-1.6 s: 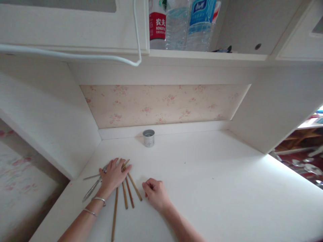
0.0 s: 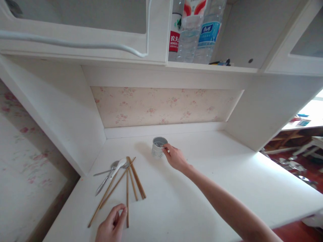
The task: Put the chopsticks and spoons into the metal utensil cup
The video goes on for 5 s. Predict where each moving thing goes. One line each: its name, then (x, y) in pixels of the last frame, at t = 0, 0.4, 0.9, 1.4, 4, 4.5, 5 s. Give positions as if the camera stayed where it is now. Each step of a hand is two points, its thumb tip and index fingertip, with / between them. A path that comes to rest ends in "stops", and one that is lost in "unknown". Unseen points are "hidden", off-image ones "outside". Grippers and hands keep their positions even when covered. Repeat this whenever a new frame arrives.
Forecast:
metal utensil cup: (159, 148) (168, 174) (166, 175) (166, 175) (174, 179) (174, 179) (177, 179)
wooden chopstick: (119, 182) (119, 182) (119, 182) hidden (171, 164) stops
wooden chopstick: (137, 177) (137, 177) (137, 177) (137, 177) (135, 177) (136, 171) (137, 162)
left hand: (127, 210)/(125, 211) (131, 210)/(130, 209) (129, 190)/(128, 190) unknown
right hand: (164, 149)/(163, 148) (176, 178)/(173, 176) (179, 182)/(176, 174) (185, 165)/(182, 165) (130, 178)/(127, 174) unknown

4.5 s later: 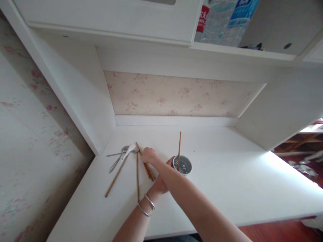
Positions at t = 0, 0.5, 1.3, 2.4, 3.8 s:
wooden chopstick: (147, 155) (150, 147) (185, 153) stops
light wooden chopstick: (146, 169) (146, 169) (146, 169) (146, 169) (173, 139)
left hand: (183, 177)/(177, 159) (184, 178)/(183, 164) (192, 183)/(184, 161) (186, 183)/(177, 159) (174, 140)/(171, 146)

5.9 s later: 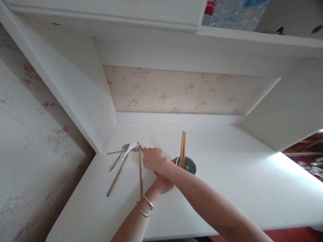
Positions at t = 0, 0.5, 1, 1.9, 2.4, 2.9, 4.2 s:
metal utensil cup: (187, 167) (186, 167) (178, 170) (184, 168) (186, 167) (189, 163) (184, 166)
dark wooden chopstick: (148, 159) (153, 147) (160, 131) (186, 152) stops
wooden chopstick: (140, 173) (140, 173) (140, 173) (140, 173) (140, 173) (140, 173) (184, 133)
left hand: (181, 175)/(180, 159) (182, 173)/(180, 158) (189, 181)/(186, 164) (190, 182)/(185, 158) (189, 180)/(186, 156) (190, 173)/(186, 156) (184, 132)/(181, 133)

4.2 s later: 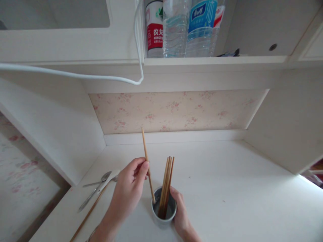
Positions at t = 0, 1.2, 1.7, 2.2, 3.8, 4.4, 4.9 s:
metal utensil cup: (164, 206) (163, 207) (159, 204) (157, 205) hidden (156, 207) (157, 206)
wooden chopstick: (148, 165) (155, 181) stops
wooden chopstick: (89, 214) (89, 214) (89, 214) (89, 214) (151, 177) (166, 183) (166, 183)
left hand: (148, 164)/(149, 163) (157, 197)/(160, 181) (165, 228)/(160, 187) (161, 233)/(158, 190) unknown
right hand: (173, 189)/(165, 190) (172, 188)/(162, 185) (175, 188)/(169, 186) (78, 230)/(79, 229) (138, 192)/(147, 172) (163, 190)/(162, 190) (165, 186)/(164, 190)

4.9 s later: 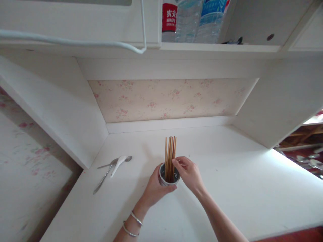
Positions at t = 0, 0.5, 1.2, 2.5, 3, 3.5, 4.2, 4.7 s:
large metal spoon: (105, 177) (105, 177) (105, 177) (105, 177) (105, 177) (110, 168) (98, 162) (162, 160)
left hand: (177, 187)/(169, 164) (177, 187)/(169, 164) (177, 187)/(169, 164) (177, 187)/(169, 164) (177, 189)/(169, 163) (116, 167)/(116, 166) (104, 161)/(103, 159) (162, 154)/(161, 158)
right hand: (175, 159)/(173, 163) (174, 159)/(173, 163) (172, 162)/(173, 163) (173, 162)/(169, 164) (169, 188)/(173, 160) stops

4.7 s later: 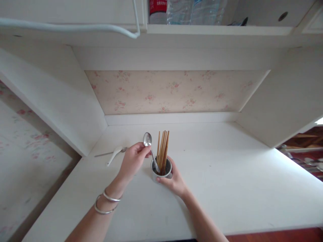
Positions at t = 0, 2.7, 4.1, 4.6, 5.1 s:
metal utensil cup: (161, 169) (154, 166) (155, 169) (157, 171) (154, 166)
large metal spoon: (152, 152) (142, 158) stops
small thin metal spoon: (110, 153) (110, 153) (122, 155) (116, 149) (105, 140)
left hand: (151, 146)/(150, 149) (146, 166)/(153, 161) (152, 181)/(153, 165) (149, 175)/(154, 164) (152, 176)/(154, 162)
right hand: (157, 179)/(164, 155) (131, 144)/(135, 144) (129, 149)/(133, 148) unknown

